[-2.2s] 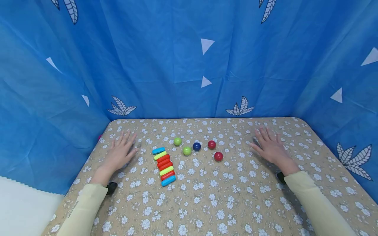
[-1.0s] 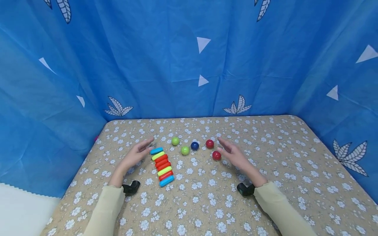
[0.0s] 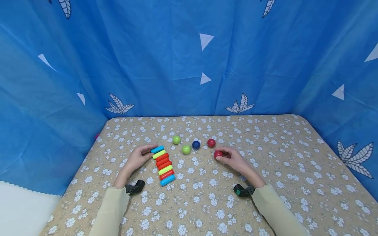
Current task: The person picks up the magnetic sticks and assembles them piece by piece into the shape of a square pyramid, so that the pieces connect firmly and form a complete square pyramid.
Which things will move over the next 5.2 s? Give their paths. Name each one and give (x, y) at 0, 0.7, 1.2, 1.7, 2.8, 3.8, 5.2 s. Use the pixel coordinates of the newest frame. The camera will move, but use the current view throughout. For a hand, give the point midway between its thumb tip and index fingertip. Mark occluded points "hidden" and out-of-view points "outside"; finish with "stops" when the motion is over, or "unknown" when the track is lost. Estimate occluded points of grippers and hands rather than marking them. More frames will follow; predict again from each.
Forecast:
red magnetic ball: (218, 155) (218, 155) (218, 155) (218, 155) (213, 160) stops
light blue magnetic stick: (158, 149) (156, 148) (155, 140) (181, 149) (198, 161) stops
left hand: (154, 150) (153, 149) (149, 141) (177, 149) (195, 162) (196, 164) (178, 147)
right hand: (215, 155) (215, 155) (215, 155) (215, 156) (211, 160) (203, 166) (203, 165)

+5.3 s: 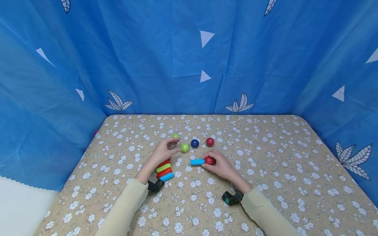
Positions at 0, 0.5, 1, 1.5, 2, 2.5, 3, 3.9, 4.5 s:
green magnetic ball: (184, 148) (184, 148) (181, 151) (215, 144) stops
dark blue magnetic ball: (195, 144) (195, 144) (195, 144) (195, 144) (194, 143) (192, 147) (183, 155) (186, 161) (185, 160)
left hand: (179, 144) (185, 148) (181, 152) (187, 146) (196, 143) (195, 147) (184, 156) (187, 162) (187, 162)

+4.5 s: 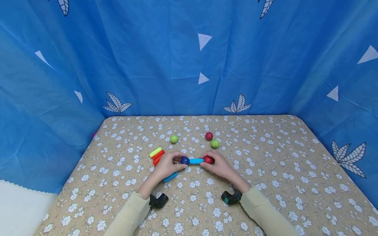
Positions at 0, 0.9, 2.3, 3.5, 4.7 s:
red magnetic ball: (208, 160) (209, 159) (211, 176) (210, 177) (206, 178)
light blue magnetic stick: (196, 161) (199, 160) (206, 165) (207, 165) (203, 166)
dark blue magnetic ball: (185, 161) (187, 159) (202, 154) (205, 154) (201, 155)
yellow magnetic stick: hidden hidden (165, 167) (163, 168) (187, 156)
left hand: (186, 162) (181, 159) (161, 169) (160, 172) (185, 159)

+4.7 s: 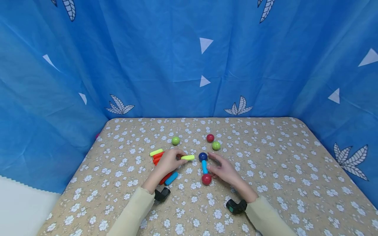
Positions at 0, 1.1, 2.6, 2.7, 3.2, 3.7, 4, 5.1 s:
green magnetic ball: (175, 140) (175, 140) (175, 140) (176, 140) (174, 140) (177, 148) (179, 155) (183, 159)
left hand: (186, 160) (190, 160) (176, 137) (177, 139) (176, 142) (178, 149) (180, 158) (184, 161)

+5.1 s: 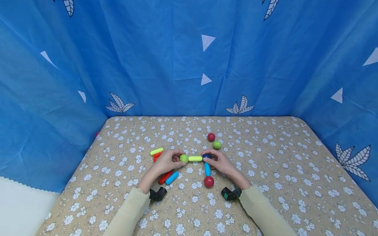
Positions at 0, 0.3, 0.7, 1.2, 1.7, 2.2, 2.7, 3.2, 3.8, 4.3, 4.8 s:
red magnetic ball: (209, 182) (209, 182) (208, 182) (209, 182) (208, 184) (203, 189) (195, 190) (192, 181) stops
light blue magnetic stick: (207, 170) (207, 170) (207, 170) (210, 170) (214, 172) (213, 180) (207, 185) (205, 181) stops
dark blue magnetic ball: (207, 157) (206, 157) (208, 158) (211, 158) (218, 162) (221, 172) (219, 181) stops
yellow magnetic stick: (196, 158) (196, 158) (196, 159) (200, 157) (207, 158) (213, 165) (212, 169) stops
green magnetic ball: (184, 159) (184, 158) (184, 159) (188, 157) (196, 154) (203, 157) (206, 160) (213, 158) stops
red magnetic stick: (164, 162) (164, 162) (164, 162) (164, 162) (162, 163) (163, 163) (162, 163) (163, 162) (162, 162) (164, 159) (186, 152)
left hand: (184, 160) (185, 160) (183, 158) (165, 159) (160, 164) (159, 166) (158, 167) (158, 165) (159, 166) (161, 163) (183, 155)
right hand: (202, 158) (203, 156) (204, 157) (209, 158) (217, 163) (221, 173) (216, 182) stops

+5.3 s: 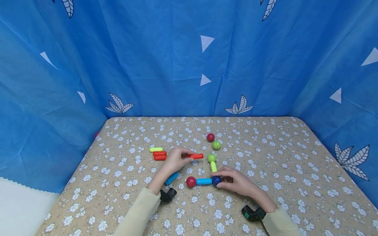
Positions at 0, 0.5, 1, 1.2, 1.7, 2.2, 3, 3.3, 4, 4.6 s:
red magnetic ball: (211, 138) (211, 138) (211, 138) (211, 138) (211, 138) (211, 138) (211, 138) (211, 138) (210, 137) (202, 137)
left hand: (194, 158) (195, 161) (196, 161) (196, 161) (195, 160) (191, 157) (173, 135) (199, 130) (212, 138) (204, 138)
right hand: (214, 182) (213, 182) (214, 178) (216, 163) (205, 157) stops

